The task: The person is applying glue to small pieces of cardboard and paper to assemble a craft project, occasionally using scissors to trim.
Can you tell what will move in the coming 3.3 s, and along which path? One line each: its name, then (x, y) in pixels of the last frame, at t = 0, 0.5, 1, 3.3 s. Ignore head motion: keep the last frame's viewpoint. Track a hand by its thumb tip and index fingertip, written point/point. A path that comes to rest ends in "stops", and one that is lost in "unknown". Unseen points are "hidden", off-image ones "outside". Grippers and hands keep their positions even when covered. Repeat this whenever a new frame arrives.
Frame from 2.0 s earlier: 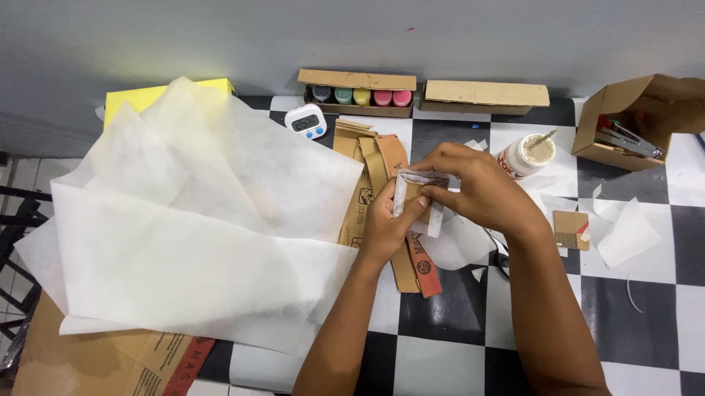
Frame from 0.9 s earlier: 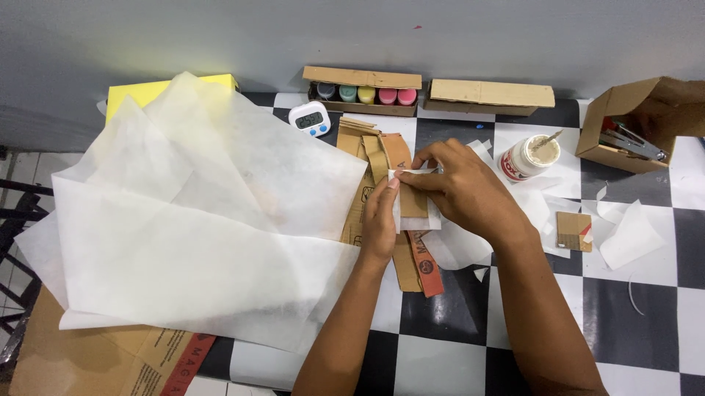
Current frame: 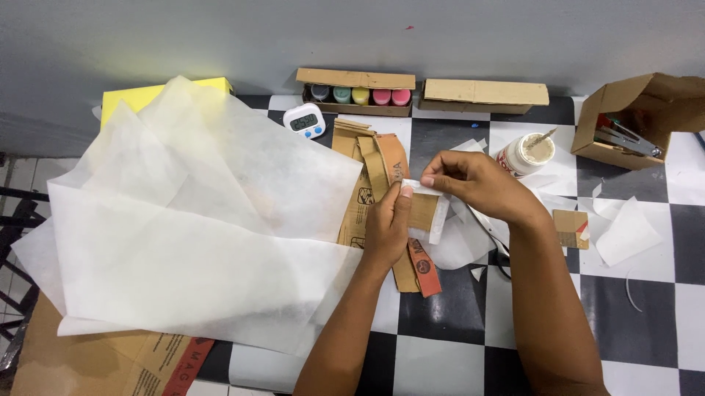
cardboard square backed with white paper: (422, 211) (418, 211) (420, 215) (418, 197)
left hand: (403, 190)/(411, 207) (399, 187)/(417, 196) (407, 185)/(407, 205) (400, 188)/(394, 173)

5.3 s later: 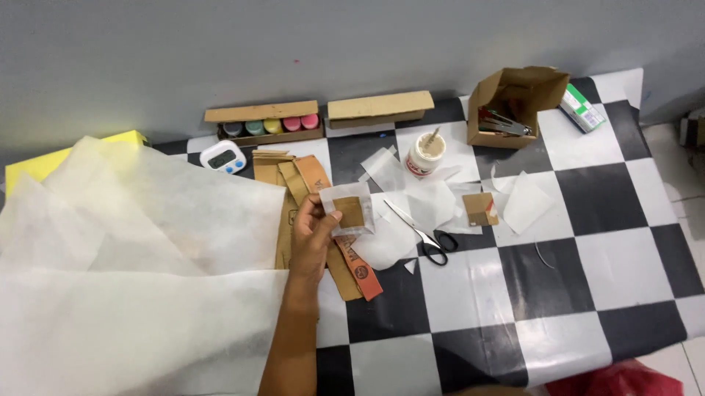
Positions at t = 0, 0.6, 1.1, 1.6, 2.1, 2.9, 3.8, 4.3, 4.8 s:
cardboard square backed with white paper: (348, 211) (354, 215) (362, 220) (359, 216) (368, 223) (360, 232) (360, 237) (361, 234) (354, 226)
left hand: (342, 211)/(336, 205) (346, 215)/(341, 212) (348, 219)/(346, 206) (347, 217)/(344, 205) (355, 225)/(358, 213) (354, 220)/(356, 214) (361, 229)/(358, 222) (358, 219)/(358, 218) (353, 215)/(349, 214)

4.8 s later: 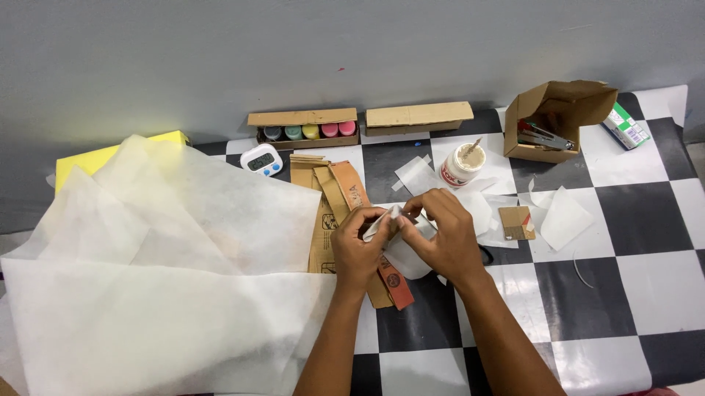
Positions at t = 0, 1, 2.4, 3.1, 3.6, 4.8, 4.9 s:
cardboard square backed with white paper: (393, 225) (387, 219) stops
black-handled scissors: hidden (466, 253) (475, 242) (399, 233) stops
left hand: (391, 215)/(387, 213) (385, 217)/(386, 207) (370, 210)/(369, 204) (370, 210)/(368, 204) (371, 211)/(367, 203) (374, 213)/(374, 207) (374, 213)/(373, 207)
right hand: (396, 215)/(403, 213) (397, 204)/(398, 208) (477, 268)/(477, 238) (407, 262)/(414, 232) (403, 257)/(408, 229) (405, 251)/(407, 230) (406, 249)/(406, 230)

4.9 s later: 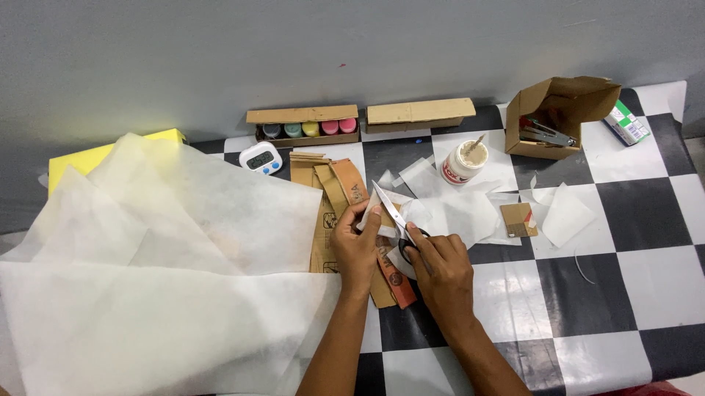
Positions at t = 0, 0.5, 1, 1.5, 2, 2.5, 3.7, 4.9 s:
cardboard square backed with white paper: (384, 215) (384, 226) (401, 251) (396, 226) (394, 234) (397, 241) (394, 246) (390, 247)
black-handled scissors: (401, 224) (435, 223) (431, 222) (431, 222) (431, 222) (431, 222) (431, 222) (472, 230)
left hand: (377, 208)/(376, 202) (380, 216)/(379, 208) (407, 246)/(406, 220) (405, 228)/(394, 213) (404, 232)/(396, 223) (412, 242)/(405, 230) (411, 242)/(406, 233) (402, 239)/(398, 236)
right hand: (409, 245)/(409, 225) (442, 246)/(446, 226) (416, 246)/(415, 229) (413, 235)/(418, 233) (413, 232)/(416, 216) (416, 237)/(415, 223) (417, 237)/(412, 229) (506, 254)/(474, 218)

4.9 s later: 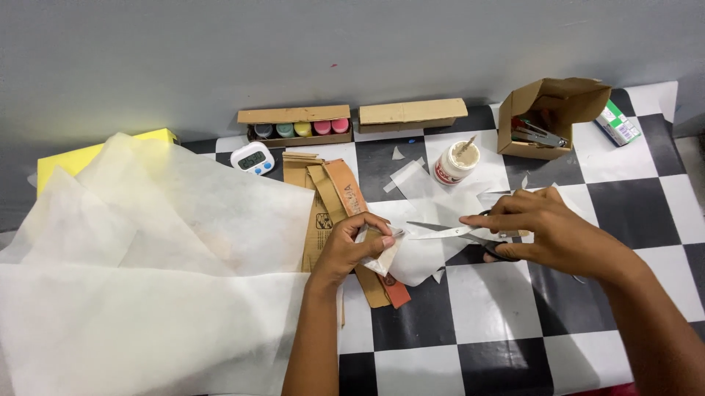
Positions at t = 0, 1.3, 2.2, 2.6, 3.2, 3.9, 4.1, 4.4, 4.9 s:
cardboard square backed with white paper: (380, 247) (378, 253) (377, 254) (378, 255) (380, 254) (380, 255) (381, 255) (380, 250) (373, 232)
black-handled scissors: (460, 231) (446, 230) (448, 234) (446, 235) (447, 236) (448, 239) (445, 239) (453, 230) (442, 233)
left hand: (392, 240)/(388, 237) (395, 245)/(390, 242) (395, 248)/(392, 244) (395, 249)/(393, 244) (397, 255)/(395, 243) (397, 257)/(397, 244) (398, 257)/(397, 244) (395, 251)/(392, 238) (388, 231)/(372, 202)
right hand: (495, 255)/(464, 219) (485, 234)/(451, 217) (482, 239)/(449, 223) (481, 244)/(448, 224) (481, 244)/(448, 227) (481, 243)/(450, 227) (477, 243)/(447, 227) (483, 241)/(457, 220) (468, 256)/(451, 229)

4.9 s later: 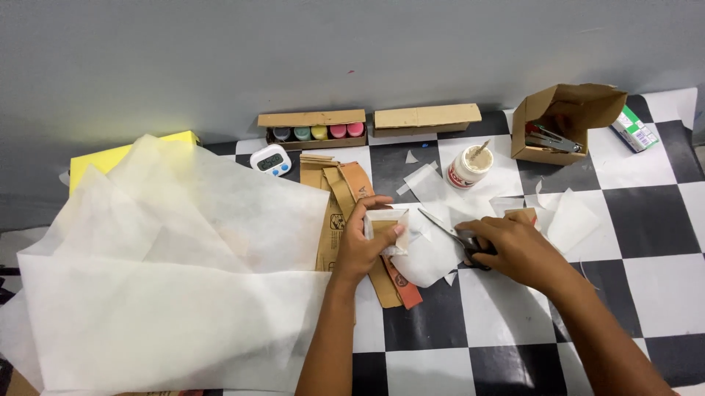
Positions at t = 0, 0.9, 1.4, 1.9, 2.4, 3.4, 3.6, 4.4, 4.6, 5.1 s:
cardboard square backed with white paper: (387, 231) (397, 213) (398, 210) (381, 203) stops
glue applicator stick: (480, 150) (480, 150) (480, 150) (480, 150) (482, 150) (510, 149) (513, 145) (405, 179) stops
left hand: (402, 231)/(387, 202) (378, 210)/(372, 209) (378, 207)/(375, 209) (375, 211)/(369, 204) (378, 213)/(369, 197) (380, 213)/(371, 193) (379, 213)/(372, 194) (379, 210)/(376, 198) stops
right hand: (481, 258)/(463, 231) (398, 202)/(394, 196) (397, 198)/(394, 192) (492, 151)/(483, 124) (489, 149)/(488, 147) (537, 143)/(526, 139) (546, 137)/(541, 131) (426, 172)/(418, 168) stops

